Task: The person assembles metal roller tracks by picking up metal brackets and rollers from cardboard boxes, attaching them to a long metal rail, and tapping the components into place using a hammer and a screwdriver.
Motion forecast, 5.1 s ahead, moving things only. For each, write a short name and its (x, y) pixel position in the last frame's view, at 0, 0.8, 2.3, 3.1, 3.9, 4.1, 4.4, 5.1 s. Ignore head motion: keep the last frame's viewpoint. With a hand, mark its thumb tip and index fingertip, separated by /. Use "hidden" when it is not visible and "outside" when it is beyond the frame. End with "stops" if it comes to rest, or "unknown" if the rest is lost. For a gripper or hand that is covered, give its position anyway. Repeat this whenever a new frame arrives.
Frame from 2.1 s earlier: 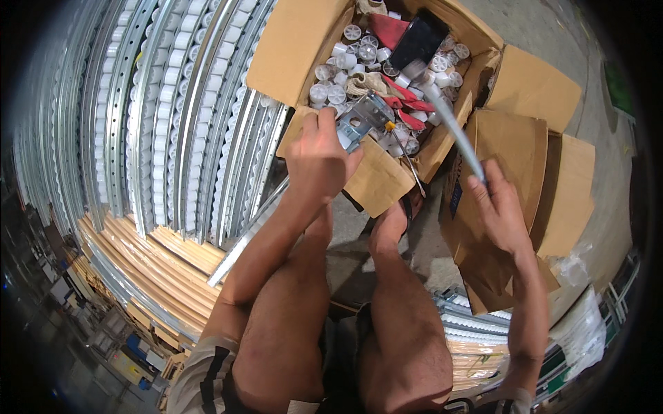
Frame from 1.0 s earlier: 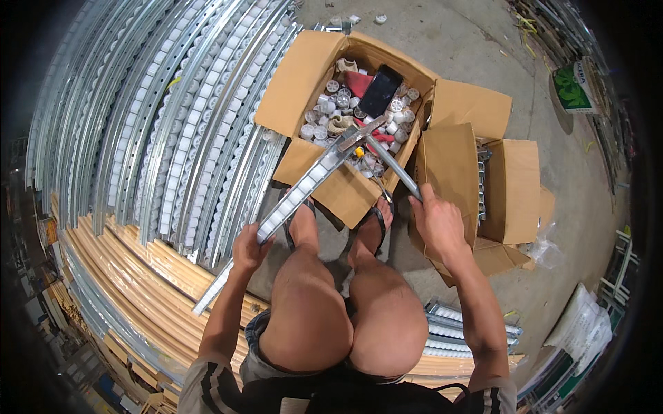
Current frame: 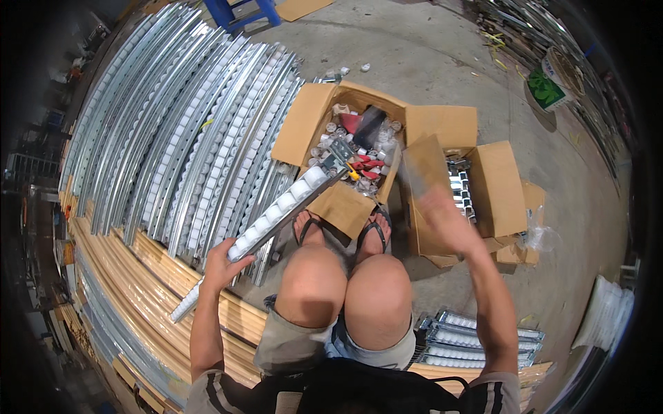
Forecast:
metal-handled hammer: (408, 171) (400, 186) (388, 217) (369, 241) (379, 249) stops
metal rail with white rollers: (260, 229) (256, 233) (101, 275) (270, 255) (290, 231) (297, 228) (295, 222) (302, 222)
left hand: (253, 259)/(240, 245) (247, 258)/(230, 240) (68, 233)/(71, 229) (234, 277)/(242, 271) (249, 272)/(257, 272) (266, 276)/(271, 279) (292, 282)/(293, 286) (253, 245)/(251, 249)
right hand: (424, 194)/(428, 204) (422, 216)/(428, 221) (399, 250)/(402, 251) (398, 260)/(402, 256) (410, 282)/(415, 270) (496, 259)/(490, 257) (522, 242)/(520, 240) (524, 245)/(527, 247)

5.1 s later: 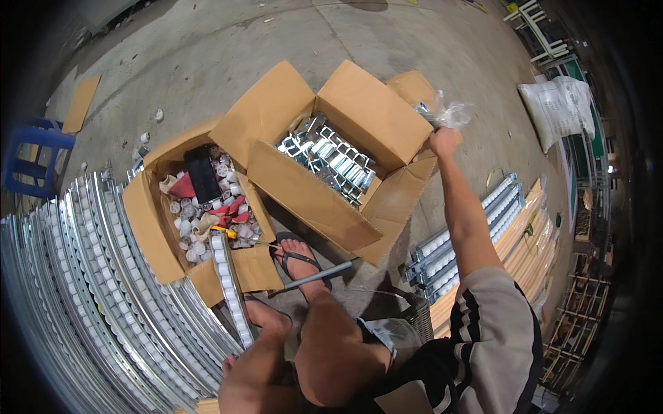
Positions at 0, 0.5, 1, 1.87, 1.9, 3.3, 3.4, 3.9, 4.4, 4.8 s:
metal rail with white rollers: (234, 300) (234, 300) (240, 301) (233, 296) (232, 295) (228, 302) (229, 302) (225, 304) (226, 302) (220, 297)
metal end bracket: hidden (448, 99) (277, 150) (208, 230) (207, 230) (201, 246) (202, 246) (198, 244) (199, 244) (195, 240)
left hand: (227, 349)/(229, 351) (215, 343)/(217, 343) (232, 249)/(201, 248) (230, 263)/(214, 260) (231, 263)/(214, 260) (229, 254)/(198, 255) (228, 253)/(199, 255) (222, 255)/(194, 261) (222, 248)/(195, 250) (214, 246)/(192, 251)
right hand: (435, 132)/(438, 130) (454, 102)/(459, 104) (275, 129)/(279, 132) (194, 227)/(194, 219) (194, 229)/(192, 220) (189, 244)/(187, 230) (189, 244)/(187, 231) (184, 243)/(186, 231) (181, 239)/(191, 229) (293, 272)/(292, 259)

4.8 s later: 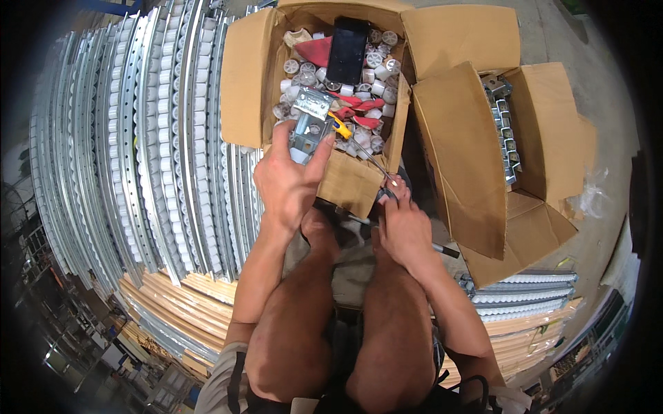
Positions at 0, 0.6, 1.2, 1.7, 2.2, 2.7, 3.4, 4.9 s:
metal-handled hammer: (394, 232) (411, 195) (387, 99) (399, 85) (396, 109) (429, 107) (486, 74) (414, 157)
metal rail with white rollers: (290, 191) (283, 197) (279, 194) (281, 196) (288, 194) (296, 198) (289, 208) (280, 229)
metal end bracket: (310, 117) (313, 114) (319, 113) (323, 114) (329, 116) (335, 106) (341, 97) (369, 136)
left hand: (331, 139)/(296, 126) (327, 136)/(294, 122) (334, 138)/(298, 125) (336, 140)/(299, 128) (339, 139)/(302, 135) (327, 180)/(294, 157) (286, 255)/(270, 250) (262, 266)/(244, 254)
right hand: (386, 216)/(392, 202) (440, 221)/(436, 242) (422, 100)/(439, 142) (430, 85)/(446, 124) (429, 100)/(447, 134) (451, 107)/(455, 144) (502, 84)/(497, 121) (444, 176)/(458, 198)

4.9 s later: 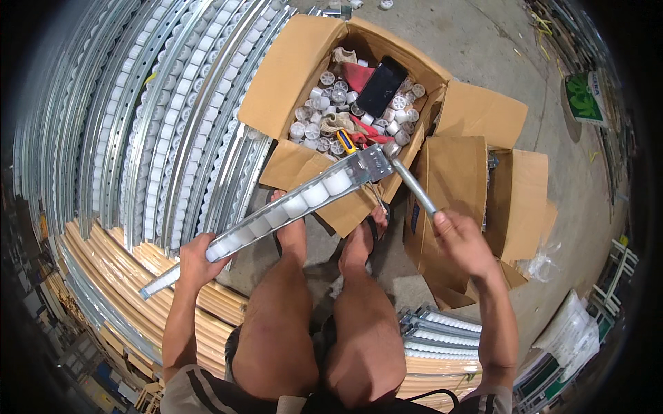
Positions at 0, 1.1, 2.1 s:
metal-handled hammer: (418, 193) (398, 204) hidden
metal rail with white rollers: (259, 225) (249, 229) (220, 228)
metal end bracket: (369, 165) (356, 172) (484, 234)
left hand: (230, 256)/(216, 239) (225, 252)/(211, 237) (301, 240)/(287, 206)
right hand: (437, 214)/(441, 234) (417, 223)/(416, 246) (409, 261)/(435, 230)

